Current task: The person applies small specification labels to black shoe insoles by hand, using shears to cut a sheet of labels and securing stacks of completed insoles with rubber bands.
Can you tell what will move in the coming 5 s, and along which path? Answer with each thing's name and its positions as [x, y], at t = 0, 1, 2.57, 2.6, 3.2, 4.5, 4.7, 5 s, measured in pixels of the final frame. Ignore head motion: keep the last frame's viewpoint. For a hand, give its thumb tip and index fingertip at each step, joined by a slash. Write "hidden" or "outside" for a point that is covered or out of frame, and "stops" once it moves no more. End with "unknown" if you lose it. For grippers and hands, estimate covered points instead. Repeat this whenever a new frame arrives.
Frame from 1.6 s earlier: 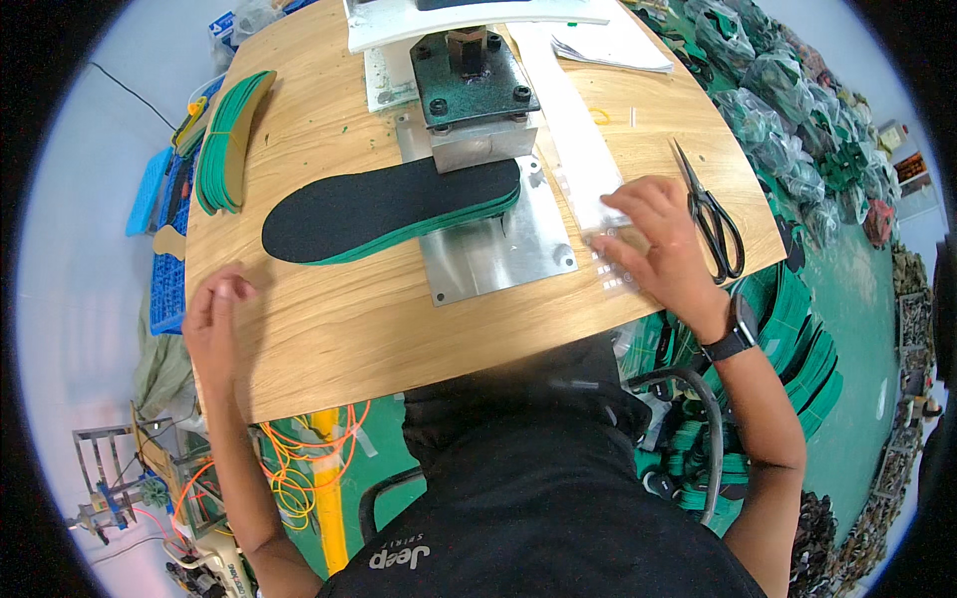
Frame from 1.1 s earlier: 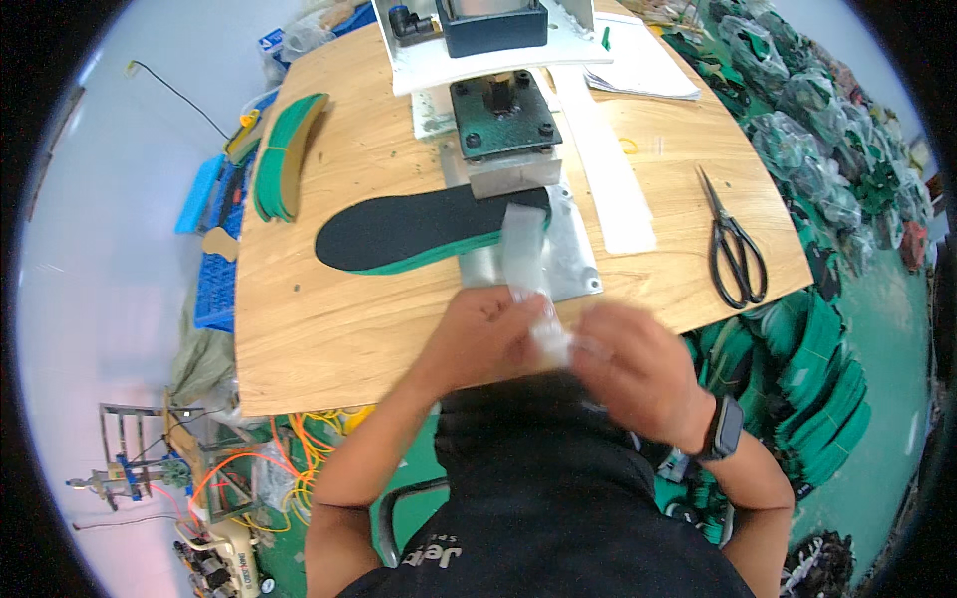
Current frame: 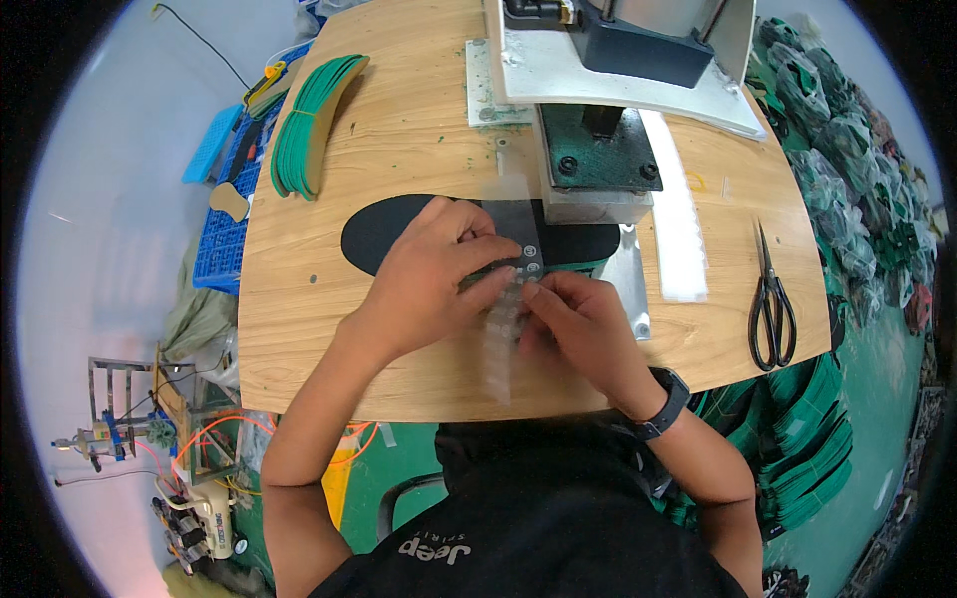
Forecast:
stack of black and green insoles: [486, 224] [480, 239] [501, 238] [498, 235] [479, 232] [470, 229] [471, 229] [478, 233]
short translucent label strip: [513, 277] [555, 305] [594, 294] [606, 302] [588, 284] [588, 279] [586, 275] [585, 286]
left hand: [495, 277]/[512, 252] [466, 226]/[477, 186] [482, 259]/[490, 221] [478, 253]/[484, 221] [442, 229]/[450, 210] [435, 212]/[441, 203] [437, 212]/[442, 205] [458, 227]/[456, 207]
right hand: [525, 286]/[530, 318] [569, 289]/[565, 322] [609, 270]/[597, 291] [622, 271]/[610, 292] [600, 263]/[592, 283] [603, 270]/[595, 298] [595, 266]/[588, 295] [596, 267]/[586, 297]

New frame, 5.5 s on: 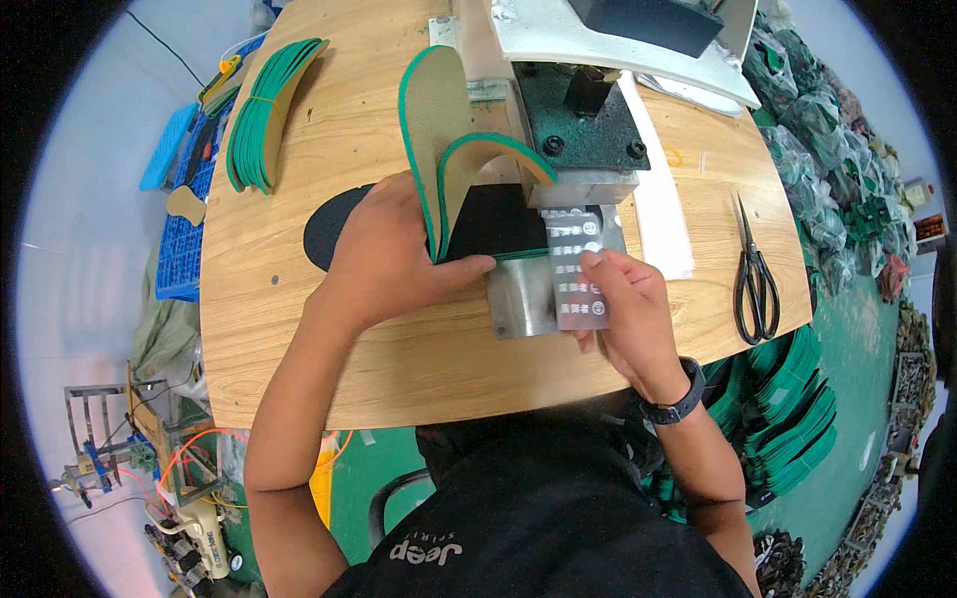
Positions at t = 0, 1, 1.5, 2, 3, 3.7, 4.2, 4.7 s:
stack of black and green insoles: [449, 217] [452, 212] [446, 214] [419, 204] [452, 216] [409, 204] [464, 222] [422, 198]
short translucent label strip: [574, 262] [558, 261] [599, 260] [566, 235] [613, 236] [557, 231] [557, 243] [570, 230]
left hand: [472, 254]/[455, 189] [446, 231]/[435, 190] [455, 237]/[439, 209] [396, 194]/[396, 204] [463, 251]/[448, 207] [398, 204]/[398, 192] [471, 260]/[461, 160] [406, 212]/[406, 183]
right hand: [601, 251]/[581, 277] [571, 248]/[560, 276] [611, 266]/[598, 294] [584, 250]/[577, 278] [629, 254]/[619, 279] [578, 244]/[576, 279] [584, 249]/[576, 284] [600, 251]/[594, 281]

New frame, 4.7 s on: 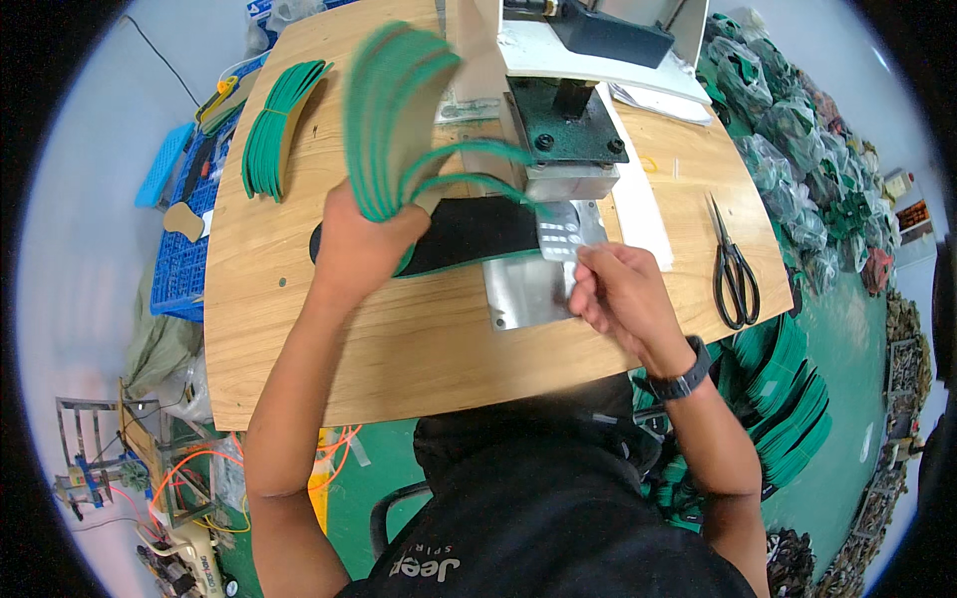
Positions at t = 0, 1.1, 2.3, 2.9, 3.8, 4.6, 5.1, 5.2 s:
stack of black and green insoles: [426, 202] [465, 223] [428, 203] [428, 201] [421, 196] [442, 215] [450, 229] [444, 223]
short translucent label strip: [558, 232] [547, 236] [555, 233] [556, 223] hidden [538, 227] [562, 215] [565, 219]
left hand: [413, 213]/[412, 189] [467, 257]/[456, 165] [414, 215]/[411, 188] [412, 217]/[406, 187] [414, 216]/[406, 191] [456, 248]/[434, 213] [454, 265]/[440, 201] [450, 261]/[436, 204]
right hand: [585, 248]/[582, 274] [571, 239]/[564, 264] [568, 239]/[566, 273] [589, 271]/[586, 265] [604, 315]/[596, 305] [561, 275]/[561, 249] [596, 239]/[597, 227] [599, 244]/[600, 233]

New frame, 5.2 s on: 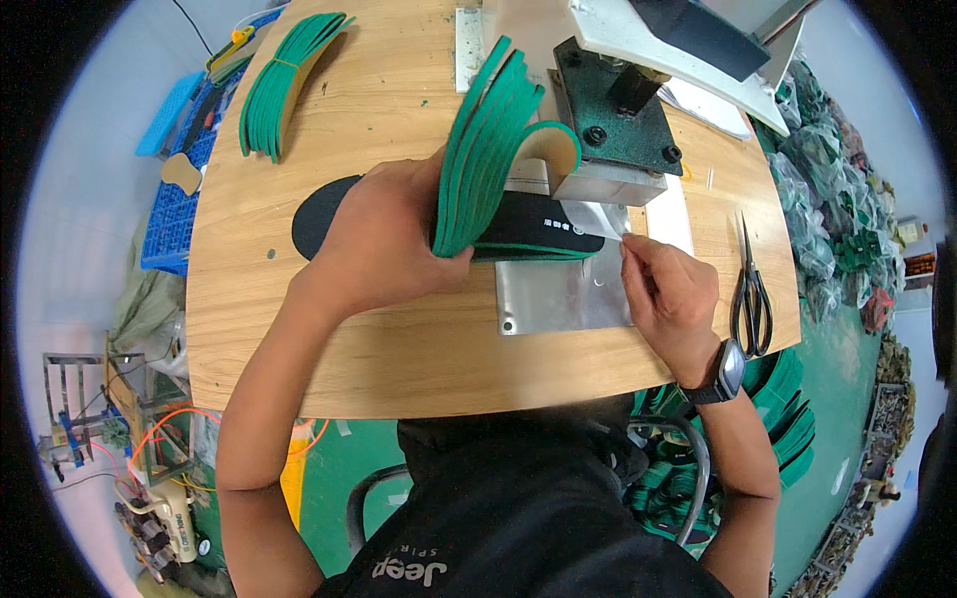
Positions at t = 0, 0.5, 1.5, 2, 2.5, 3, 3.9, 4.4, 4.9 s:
stack of black and green insoles: [459, 206] [398, 178] [408, 174] [411, 175] [411, 175] [412, 180] [405, 178] [400, 174] [393, 173]
short translucent label strip: [595, 220] [555, 219] [562, 217] stops
left hand: [461, 251]/[453, 184] [377, 202]/[359, 148] [402, 200]/[388, 153] [402, 203]/[390, 156] [403, 198]/[389, 163] [405, 204]/[391, 165] [396, 204]/[385, 163] [395, 195]/[383, 160] [391, 194]/[375, 154]
right hand: [628, 254]/[633, 243] [581, 263]/[581, 252] [569, 272]/[577, 238] [575, 276]/[584, 237] [587, 307]/[597, 266] [581, 244]/[582, 216] [588, 267]/[583, 229] [582, 267]/[579, 225] [600, 274]/[601, 229]

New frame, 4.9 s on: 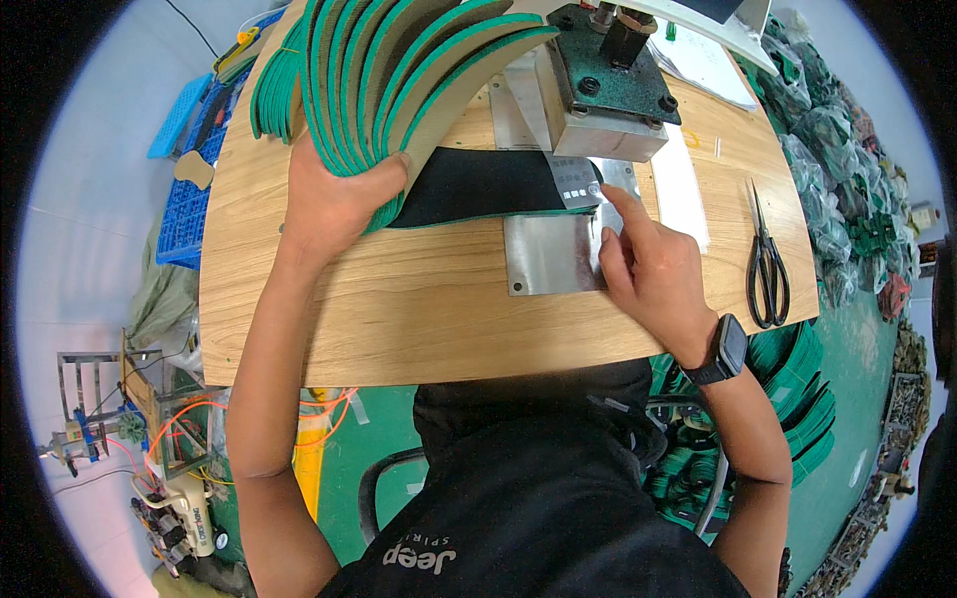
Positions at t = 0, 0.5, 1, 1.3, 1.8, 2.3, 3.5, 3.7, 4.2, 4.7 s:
stack of black and green insoles: [401, 142] [422, 143] [453, 155] [453, 155] [453, 155] [453, 155] [453, 155] [453, 155] [469, 171] [461, 170]
short translucent label strip: [574, 179] [575, 185] [580, 240] [578, 255] [588, 257] [566, 277] hidden hidden hidden hidden
black shears: [766, 251] [766, 251] [766, 251] [766, 255] [610, 453] [602, 428] [751, 182] stops
small single label piece: hidden hidden hidden hidden hidden hidden [652, 315] [635, 247] [575, 184] [574, 187]
left hand: [398, 157]/[382, 122] [421, 166]/[400, 112] [537, 330]/[535, 303] [528, 316]/[540, 318] [526, 302]/[535, 306] [499, 322]/[496, 329] [596, 345]/[599, 297] [471, 272]/[436, 185] [474, 216]/[460, 81] [462, 202]/[458, 88]
right hand: [611, 235]/[609, 189] [584, 228]/[585, 220] [559, 352]/[558, 336] [766, 285]/[788, 252] [645, 489]/[620, 388] [608, 500]/[563, 415] [643, 336]/[633, 340] [630, 256]/[630, 279] [624, 239]/[633, 201] [609, 253]/[592, 195]

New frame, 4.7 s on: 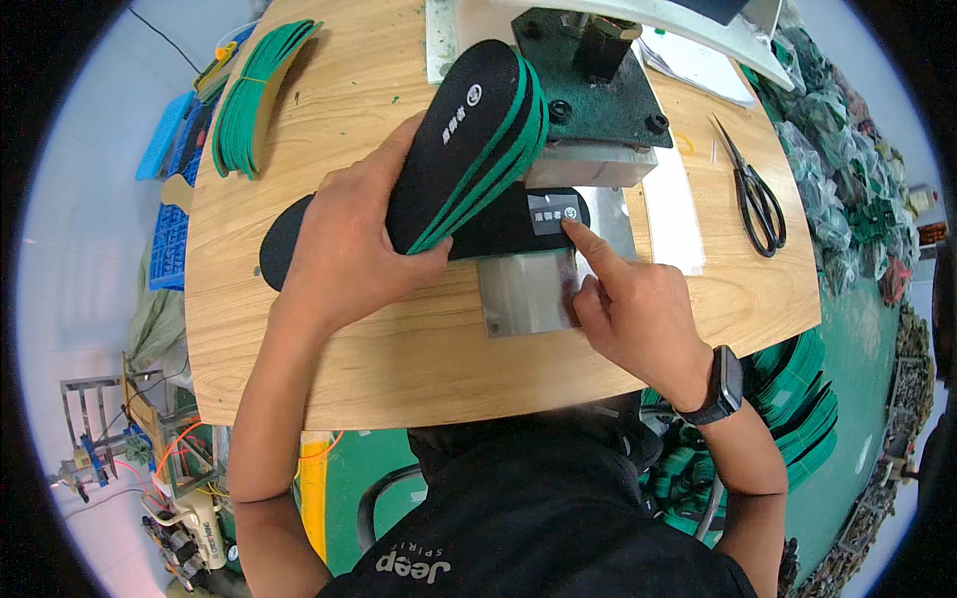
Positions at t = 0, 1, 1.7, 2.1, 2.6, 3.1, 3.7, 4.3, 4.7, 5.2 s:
stack of black and green insoles: [426, 206] [409, 188] [409, 178] [400, 184] [408, 196] [411, 204] stops
black shears: [751, 187] [751, 187] [751, 187] [751, 187] [751, 187] [751, 187] [751, 187] [751, 187] [751, 187] [756, 209]
long translucent label strip: hidden hidden hidden hidden [656, 158] [683, 169] [577, 488] [611, 452] [546, 447] [578, 421]
left hand: [430, 242]/[416, 116] [390, 220]/[369, 130] [388, 210]/[360, 126] [382, 215]/[349, 131] [433, 222]/[371, 103] [534, 311]/[549, 273] [653, 492]/[668, 457] [574, 392]/[585, 344] [448, 362]/[479, 321] [566, 348]/[577, 332]
right hand: [594, 284]/[572, 222] [580, 304]/[557, 222] [665, 313]/[671, 258] [751, 279]/[756, 238] [652, 144]/[680, 154] [710, 157]/[723, 166] [641, 469]/[635, 435] [660, 485]/[674, 477] [750, 314]/[761, 294] [766, 249]/[778, 209]

